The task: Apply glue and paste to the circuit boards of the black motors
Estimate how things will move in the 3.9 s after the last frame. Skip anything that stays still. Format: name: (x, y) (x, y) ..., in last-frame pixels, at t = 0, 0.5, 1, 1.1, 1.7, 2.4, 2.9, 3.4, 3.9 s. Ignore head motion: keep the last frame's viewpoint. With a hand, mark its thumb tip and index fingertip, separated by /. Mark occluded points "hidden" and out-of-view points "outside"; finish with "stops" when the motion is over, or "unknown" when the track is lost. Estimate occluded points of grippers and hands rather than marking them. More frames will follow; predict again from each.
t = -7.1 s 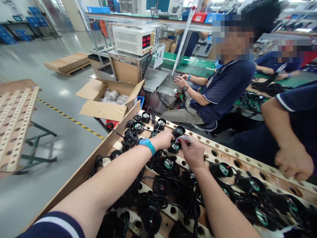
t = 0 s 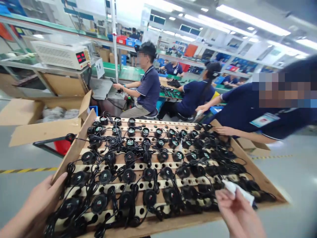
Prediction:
white glue tube with red and blue label: (239, 192) (238, 221) (223, 195) (210, 201) outside outside outside (182, 234) outside
right hand: (230, 186)/(235, 192) (235, 217)/(233, 217) (225, 194)/(214, 190) (211, 203)/(202, 196) outside outside outside unknown

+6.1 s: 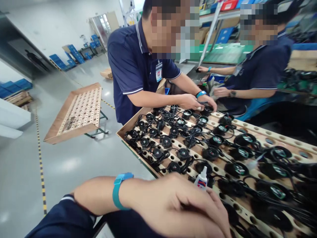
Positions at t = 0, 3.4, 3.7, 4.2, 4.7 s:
white glue tube with red and blue label: (201, 182) (241, 118) (239, 116) (243, 114) (245, 115)
left hand: (208, 204)/(214, 213) (209, 101)/(214, 106) (205, 101)/(211, 107) (209, 102)/(218, 106) (200, 100)/(205, 104)
right hand: (195, 191)/(196, 189) (237, 116)/(236, 118) (237, 115)/(236, 119) (238, 113)/(239, 117) (240, 115)/(240, 117)

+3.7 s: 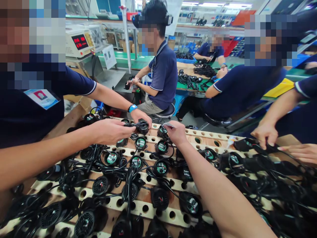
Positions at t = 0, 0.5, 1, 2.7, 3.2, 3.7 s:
white glue tube with red and blue label: (168, 126) (169, 122) (172, 122) (171, 123) (173, 124) (176, 124)
left hand: (126, 121)/(136, 126) (130, 121)/(141, 126) (119, 120)/(128, 123) (80, 143)/(90, 140) (134, 129)/(138, 126) (139, 135)/(147, 134)

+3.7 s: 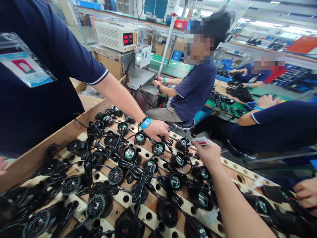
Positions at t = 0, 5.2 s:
white glue tube with red and blue label: (202, 142) (156, 118)
left hand: (160, 140)/(167, 142) (81, 120)/(83, 128)
right hand: (194, 141)/(195, 144) (150, 117)/(152, 120)

